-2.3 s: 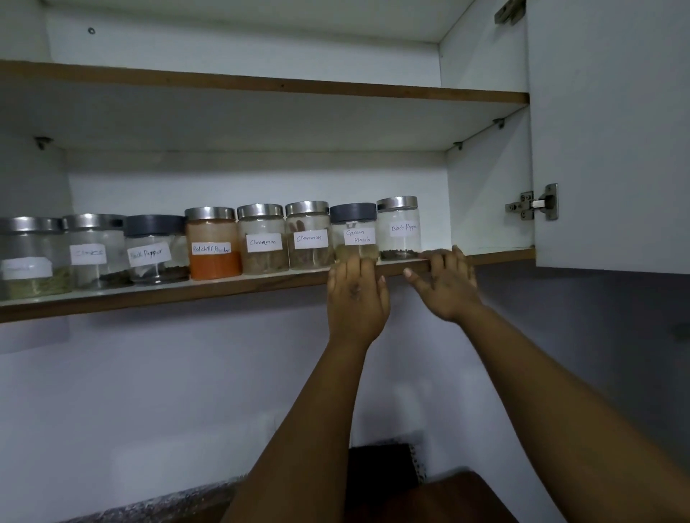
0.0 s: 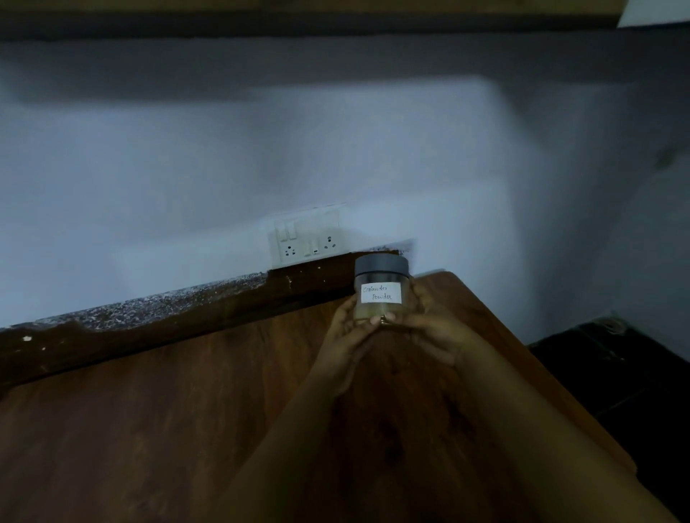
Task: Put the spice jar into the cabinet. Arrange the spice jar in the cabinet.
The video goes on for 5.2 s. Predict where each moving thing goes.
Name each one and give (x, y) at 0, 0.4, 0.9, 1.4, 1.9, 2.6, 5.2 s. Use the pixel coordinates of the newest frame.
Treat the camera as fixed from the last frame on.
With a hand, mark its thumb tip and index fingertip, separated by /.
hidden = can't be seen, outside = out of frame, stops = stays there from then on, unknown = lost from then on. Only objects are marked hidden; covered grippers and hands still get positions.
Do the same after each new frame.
grey-lidded coriander powder jar: (382, 291) (439, 178) outside outside outside outside outside
left hand: (382, 322)/(367, 297) (435, 213)/(399, 181) outside (479, 26)/outside (470, 35)/outside (484, 40)/outside outside

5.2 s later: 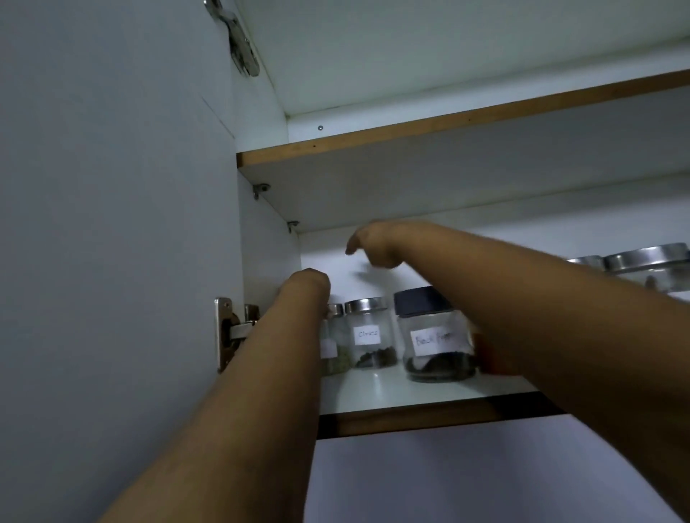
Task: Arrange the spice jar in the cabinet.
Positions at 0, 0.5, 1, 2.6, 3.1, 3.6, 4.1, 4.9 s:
red chilli powder jar: (491, 356) (491, 356) (489, 324) (498, 315) stops
steel-lidded cinnamon jar: (585, 263) (585, 263) (585, 263) (585, 263) (605, 310) (557, 312) (549, 312) (576, 301)
steel-lidded cinnamon stick jar: (650, 270) (650, 270) (650, 270) (650, 270) (656, 302) (596, 307) (569, 309) (562, 310)
left hand: (327, 302)/(314, 292) (436, 266)/(440, 272) (436, 305)/(433, 299) (559, 235)/(566, 199) (593, 270)/(571, 258) (543, 283)/(529, 274) (529, 287)/(521, 273) (686, 204)/(640, 179)
right hand: (383, 248)/(353, 246) (492, 249)/(479, 251) (481, 282)/(476, 277) (607, 194)/(600, 193) (656, 245)/(632, 245) (595, 268)/(597, 260) (580, 274)/(569, 263) outside

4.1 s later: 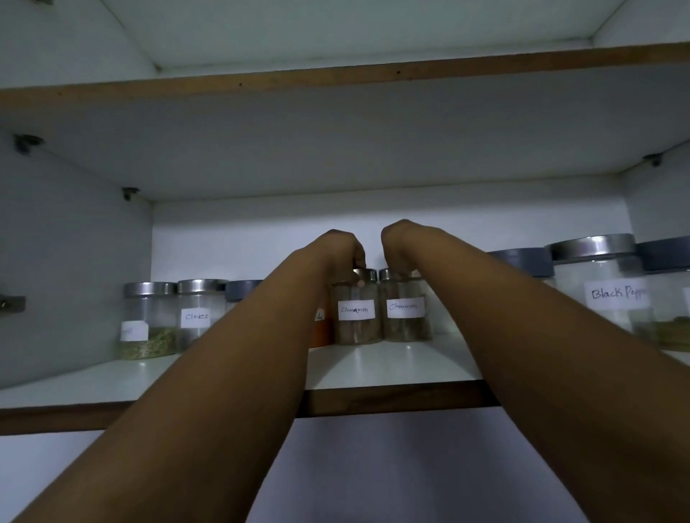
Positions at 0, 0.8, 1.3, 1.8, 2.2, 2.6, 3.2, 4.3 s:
grey-lidded garam masala jar: (524, 265) (524, 265) (531, 302) (502, 303) (463, 306) (454, 304) (452, 304) (430, 300)
steel-lidded black pepper jar: (604, 286) (604, 286) (637, 293) (601, 297) (538, 299) (516, 299) (514, 299) hidden
left hand: (361, 280)/(362, 265) (464, 206)/(440, 176) (551, 253)/(519, 240) (523, 267)/(509, 255) (482, 276)/(473, 266) (467, 277)/(463, 265) (460, 267)/(454, 266) (568, 268)/(553, 253)
right hand: (407, 271)/(407, 259) (463, 215)/(486, 188) (617, 234)/(584, 229) (589, 238)/(562, 229) (538, 258)/(530, 254) (511, 262)/(504, 255) (515, 269)/(505, 251) (589, 185)/(572, 158)

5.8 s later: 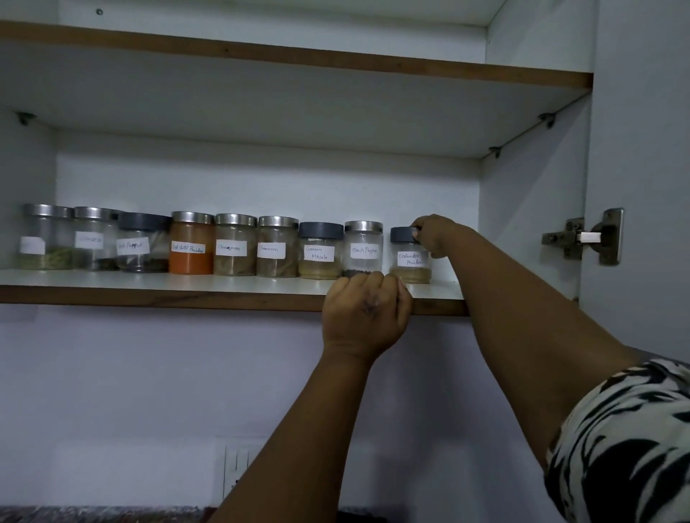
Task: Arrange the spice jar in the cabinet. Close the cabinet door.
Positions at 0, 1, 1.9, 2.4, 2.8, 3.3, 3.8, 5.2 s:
right-hinged wooden cabinet door: (643, 162) (643, 162) (643, 162) (643, 162) (643, 162) (643, 162) outside outside
left hand: (392, 274)/(383, 293) (391, 274)/(383, 294) (392, 276)/(383, 299) (407, 320)/(399, 286) outside/(271, 455) outside unknown
right hand: (420, 238)/(417, 230) (409, 242)/(410, 229) (412, 274)/(419, 233) (435, 331)/(425, 286) outside/(446, 464) unknown

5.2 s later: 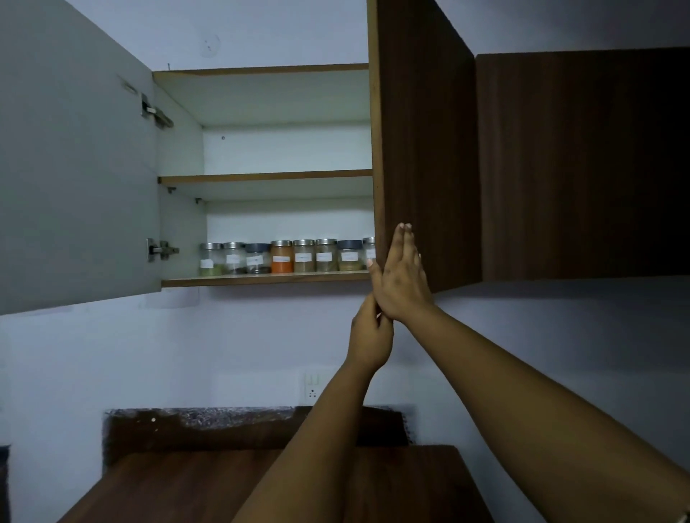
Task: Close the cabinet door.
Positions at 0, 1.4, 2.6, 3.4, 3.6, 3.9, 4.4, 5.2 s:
right-hinged wooden cabinet door: (425, 151) (387, 182) (388, 171) stops
left-hinged wooden cabinet door: (73, 156) (73, 156) (73, 156) (73, 156) (73, 156) (73, 156) (84, 114) (93, 144)
left hand: (385, 308)/(392, 292) (317, 280)/(308, 267) (279, 305)/(261, 281) (7, 347)/outside outside outside outside outside
right hand: (370, 256)/(403, 222) (311, 263)/(328, 236) (297, 295)/(319, 268) (46, 319)/(77, 258) outside outside outside outside

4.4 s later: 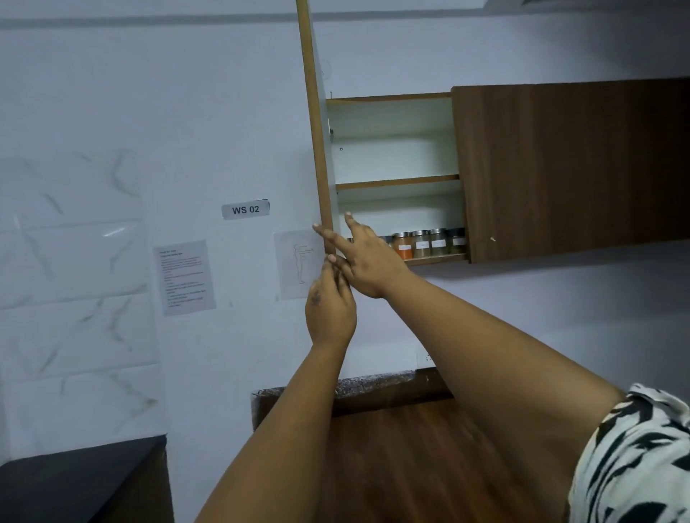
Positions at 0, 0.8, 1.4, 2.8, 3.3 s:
left-hinged wooden cabinet door: (321, 140) (324, 163) (365, 171) (390, 194) (392, 201)
left hand: (340, 273)/(334, 256) (353, 272)/(348, 262) (429, 271)/(417, 256) (476, 264)/(465, 245) (462, 261)/(456, 245)
right hand: (330, 252)/(319, 221) (336, 249)/(337, 235) (422, 237)/(417, 220) (469, 242)/(469, 226) (463, 242)/(465, 226)

